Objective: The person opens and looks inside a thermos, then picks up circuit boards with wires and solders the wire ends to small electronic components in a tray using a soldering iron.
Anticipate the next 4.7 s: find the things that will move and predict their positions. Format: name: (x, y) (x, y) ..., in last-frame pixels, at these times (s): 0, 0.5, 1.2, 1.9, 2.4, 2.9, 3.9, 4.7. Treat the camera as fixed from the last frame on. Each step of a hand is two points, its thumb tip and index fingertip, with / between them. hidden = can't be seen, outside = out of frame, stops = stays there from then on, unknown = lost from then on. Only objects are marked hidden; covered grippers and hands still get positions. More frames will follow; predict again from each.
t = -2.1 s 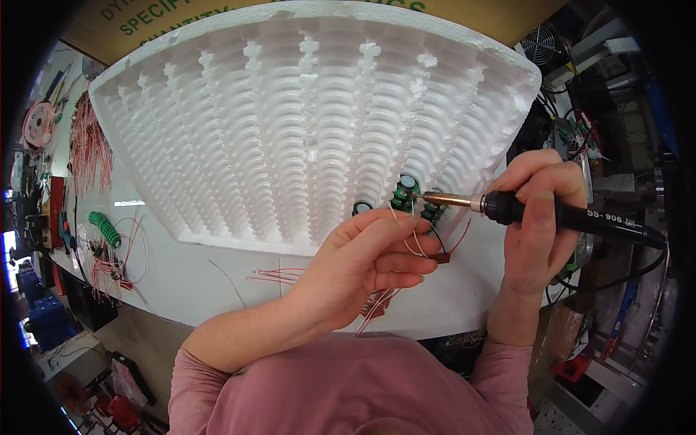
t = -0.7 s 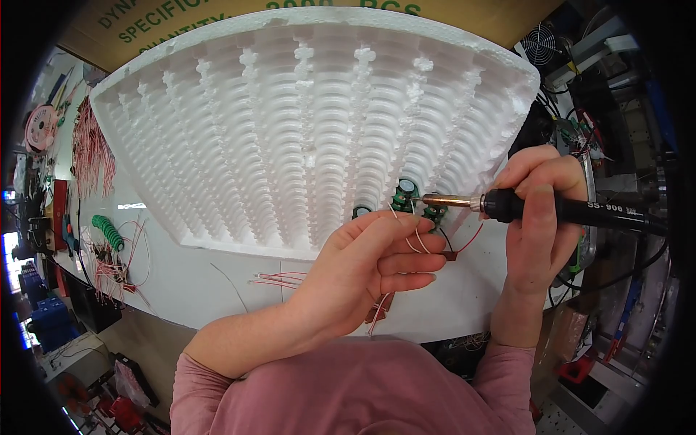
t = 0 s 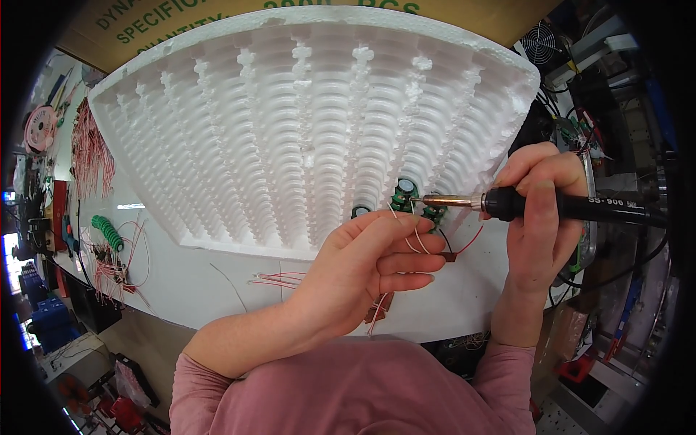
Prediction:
black soldering iron: (509, 203) (510, 204) (559, 211) (527, 206) (510, 198) (499, 196) (494, 189) hidden
small circuit board with red and white wires: (448, 257) (447, 257) (406, 252) (427, 264) (430, 265) (425, 265) stops
left hand: (404, 215)/(423, 224) (403, 216)/(422, 224) (389, 238)/(400, 226) (400, 233)/(408, 235) (392, 224)/(408, 233) (391, 225)/(406, 232) (395, 221)/(410, 229) (393, 219)/(409, 228)
right hand: (536, 183)/(529, 186) (537, 183)/(528, 184) (619, 218)/(579, 189) (579, 198)/(549, 181) (540, 167)/(532, 170) (517, 162)/(521, 171) (505, 157)/(513, 162) unknown

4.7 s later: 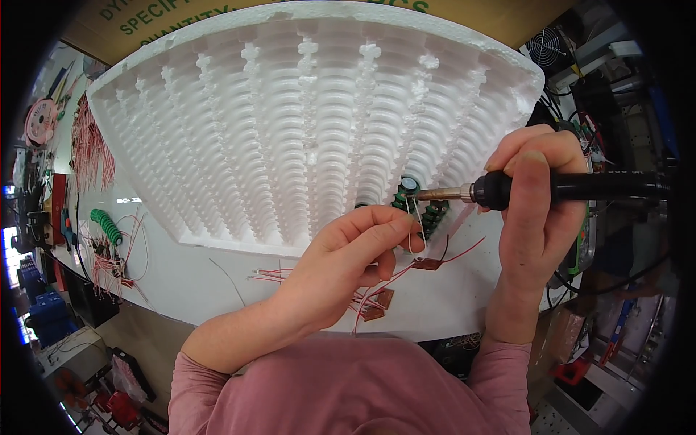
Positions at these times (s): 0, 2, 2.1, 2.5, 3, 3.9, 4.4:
black soldering iron: hidden (499, 190) (500, 188) (498, 189) (499, 188) (519, 189) (516, 192)
left hand: (397, 220)/(412, 229) (398, 219)/(413, 228) (398, 218)/(413, 228) (398, 218)/(412, 227) (400, 220)/(413, 227) (411, 231)/(422, 229) (419, 234)/(427, 237)

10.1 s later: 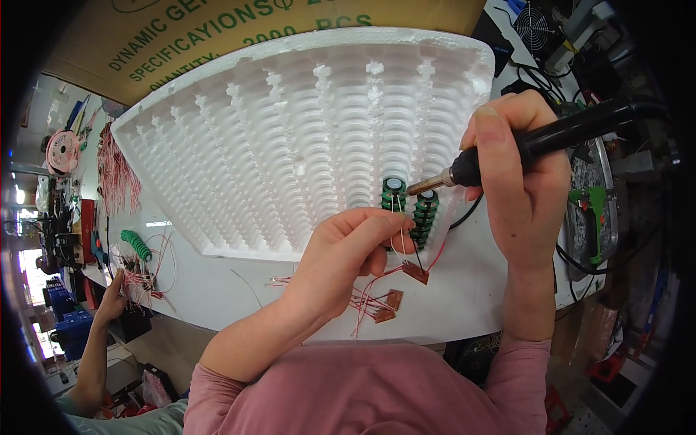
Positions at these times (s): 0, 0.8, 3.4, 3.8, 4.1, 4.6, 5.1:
black soldering iron: (472, 166) (468, 169) (468, 173) (472, 172) (474, 173) (545, 174) (612, 206)
small circuit board with red and white wires: (415, 272) (416, 273) (417, 278) (418, 278) (419, 280) (426, 272) (398, 312)
small round green speaker: (394, 185) (394, 185) (394, 185) (394, 185) (394, 185) (394, 185) (396, 217)
left hand: (390, 222)/(406, 227) (392, 222)/(408, 227) (395, 220)/(409, 232) (395, 220)/(409, 232) (396, 222)/(410, 234) (400, 221)/(414, 231) (393, 262)/(407, 261)
right hand: (484, 123)/(483, 138) (479, 126)/(480, 138) (480, 131)/(480, 144) (484, 126)/(482, 142) (487, 126)/(484, 142) (584, 113)/(561, 134) (654, 151)/(633, 185)

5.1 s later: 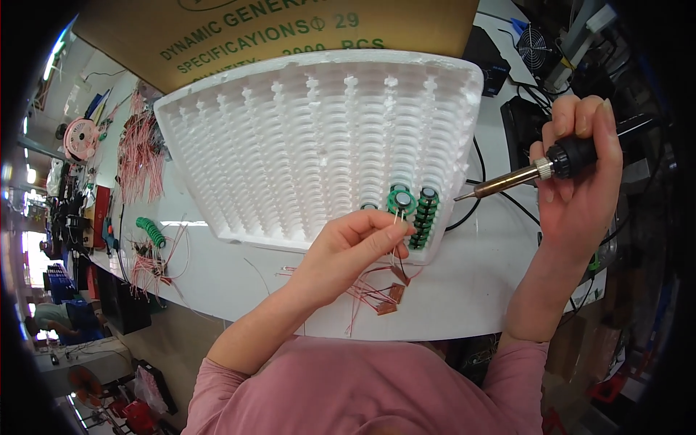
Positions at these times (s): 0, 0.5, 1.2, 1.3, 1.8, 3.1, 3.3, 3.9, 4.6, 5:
black soldering iron: (571, 156) (574, 186) (551, 208) (548, 208) (539, 199) (526, 325) (495, 307) (481, 286) (455, 270) (422, 259)
small circuit board with red and white wires: (400, 274) (310, 327) (232, 367) (226, 367) (215, 361) (285, 335) (316, 301) (322, 295) (328, 282) (334, 270)
small round green speaker: (401, 201) (324, 244) (231, 290) (229, 292) (226, 290) (317, 279) (330, 239) (340, 228) (342, 223) (344, 220)
left hand: (397, 226)/(409, 230) (308, 290)/(330, 276) (214, 325)/(240, 316) (212, 324)/(237, 318) (207, 318)/(226, 315) (295, 303)/(312, 301) (318, 259)/(337, 254) (325, 253)/(346, 246) (328, 240)/(331, 244) (330, 249)/(324, 244)
right hand: (600, 103)/(586, 136) (611, 128)/(589, 158) (587, 149)/(568, 181) (585, 154)/(566, 184) (572, 143)/(559, 175) (541, 346)/(551, 310) (507, 328)/(521, 291) (494, 300)/(505, 272) (463, 277)/(477, 254) (415, 277)/(446, 245)

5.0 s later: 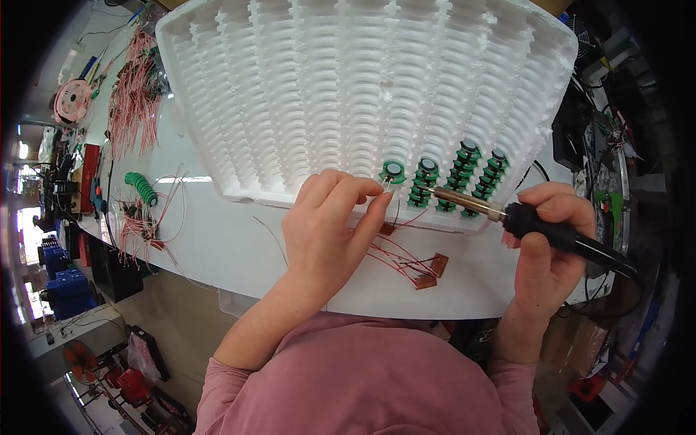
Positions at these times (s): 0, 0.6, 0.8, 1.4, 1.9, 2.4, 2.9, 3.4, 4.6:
black soldering iron: (524, 221) (488, 175) (476, 168) (477, 171) (477, 171) (481, 171) (464, 169) (459, 169) (467, 165)
small circuit board with red and white wires: (385, 228) (378, 219) (378, 224) (384, 222) (380, 226) (373, 236) (361, 240) hidden (354, 233)
left hand: (381, 202)/(375, 195) (367, 194)/(371, 183) (367, 193)/(372, 181) (373, 195)/(374, 186) (378, 204)/(374, 196) (373, 202)/(372, 199) (369, 198)/(368, 189) unknown
right hand: (524, 241)/(546, 208) (489, 175)/(507, 150) (481, 170)/(498, 150) (478, 172)/(495, 155) (479, 164)/(495, 151) (486, 166)/(501, 151) (466, 163)/(481, 152) (460, 164)/(473, 153) (469, 161)/(485, 147)

